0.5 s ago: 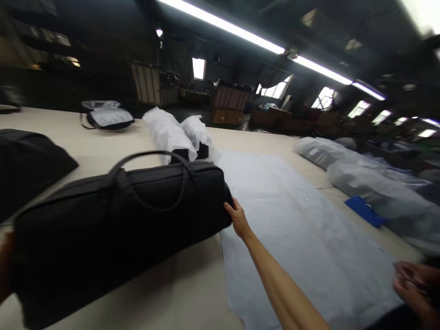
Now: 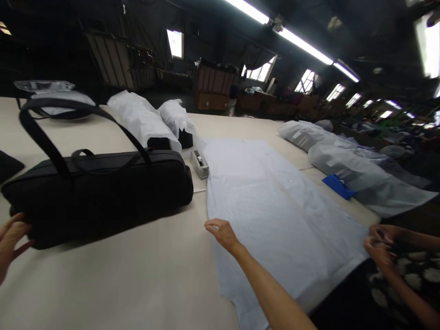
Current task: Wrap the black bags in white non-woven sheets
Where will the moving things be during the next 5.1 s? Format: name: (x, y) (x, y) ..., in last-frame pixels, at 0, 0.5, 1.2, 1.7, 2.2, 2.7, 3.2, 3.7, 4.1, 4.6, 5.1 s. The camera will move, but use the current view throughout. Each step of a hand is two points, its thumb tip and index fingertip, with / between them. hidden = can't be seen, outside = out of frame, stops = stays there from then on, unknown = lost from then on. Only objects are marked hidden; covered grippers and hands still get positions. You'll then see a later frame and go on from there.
black duffel bag with pink stripes: (155, 213) (206, 191) stops
white non-woven sheet: (272, 215) (272, 215) (272, 215) (272, 215) (270, 205) (268, 203) (268, 204) (272, 206) (273, 210) (274, 214) (272, 215)
right hand: (207, 228)/(205, 224) (289, 286)/(292, 283) (280, 277)/(288, 262) (281, 278)/(290, 263) (284, 279)/(293, 266) (286, 280)/(292, 266) (286, 279)/(293, 267) (288, 283)/(296, 267) (299, 304)/(306, 278) (294, 291)/(299, 266) (291, 290)/(295, 265)

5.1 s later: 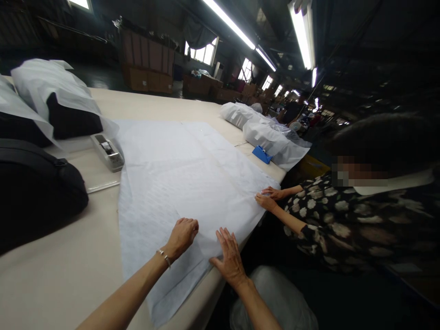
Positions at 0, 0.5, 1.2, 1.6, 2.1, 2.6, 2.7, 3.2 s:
white non-woven sheet: (189, 192) (189, 190) (189, 191) (192, 193) (206, 189) (172, 201) (143, 222) outside
left hand: (195, 230)/(197, 232) (196, 232)/(198, 234) (196, 232)/(198, 234) (197, 232)/(199, 234) (197, 231)/(199, 233) (89, 315)/(89, 320) outside unknown
right hand: (215, 255)/(217, 232) (210, 270)/(214, 239) (210, 266)/(212, 240) (218, 254)/(213, 238) (222, 246)/(212, 240) unknown

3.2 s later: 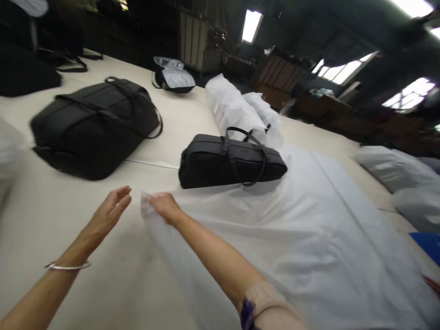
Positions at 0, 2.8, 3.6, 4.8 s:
white non-woven sheet: (296, 252) (179, 214) (155, 226) (171, 207)
left hand: (134, 197)/(133, 190) (50, 281)/(56, 283) outside (68, 266)/(66, 254)
right hand: (146, 198)/(147, 205) (74, 242)/(82, 235) (40, 192)/(39, 199) (101, 228)/(73, 215)

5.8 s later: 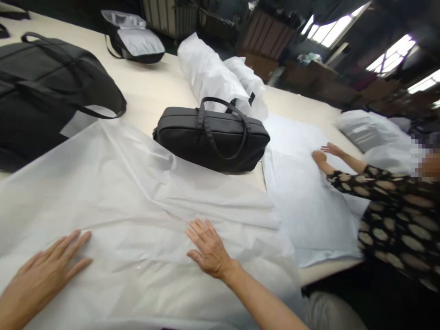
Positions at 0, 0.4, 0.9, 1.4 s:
right hand: (189, 253)/(187, 230) (271, 179)/(276, 170) (229, 125)/(234, 101) (224, 124)/(222, 122)

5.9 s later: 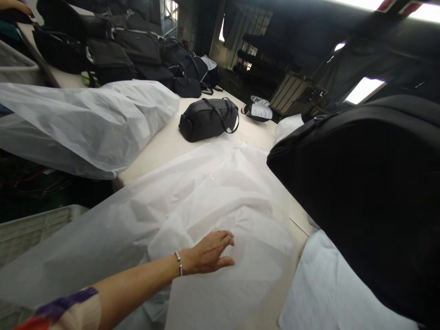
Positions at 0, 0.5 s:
white non-woven sheet: (192, 234) (173, 249)
left hand: (227, 266)/(232, 248) (241, 303)/(253, 277)

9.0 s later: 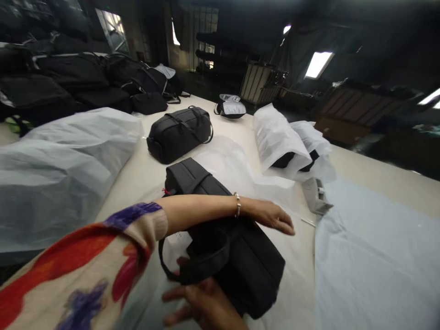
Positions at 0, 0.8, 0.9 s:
black duffel bag with pink stripes: (221, 238) (228, 226) (232, 219)
left hand: (291, 234)/(287, 233) (158, 154)/(171, 158) (158, 154)/(172, 156)
right hand: (191, 300)/(182, 269) (276, 265)/(273, 252) (286, 249)/(283, 245)

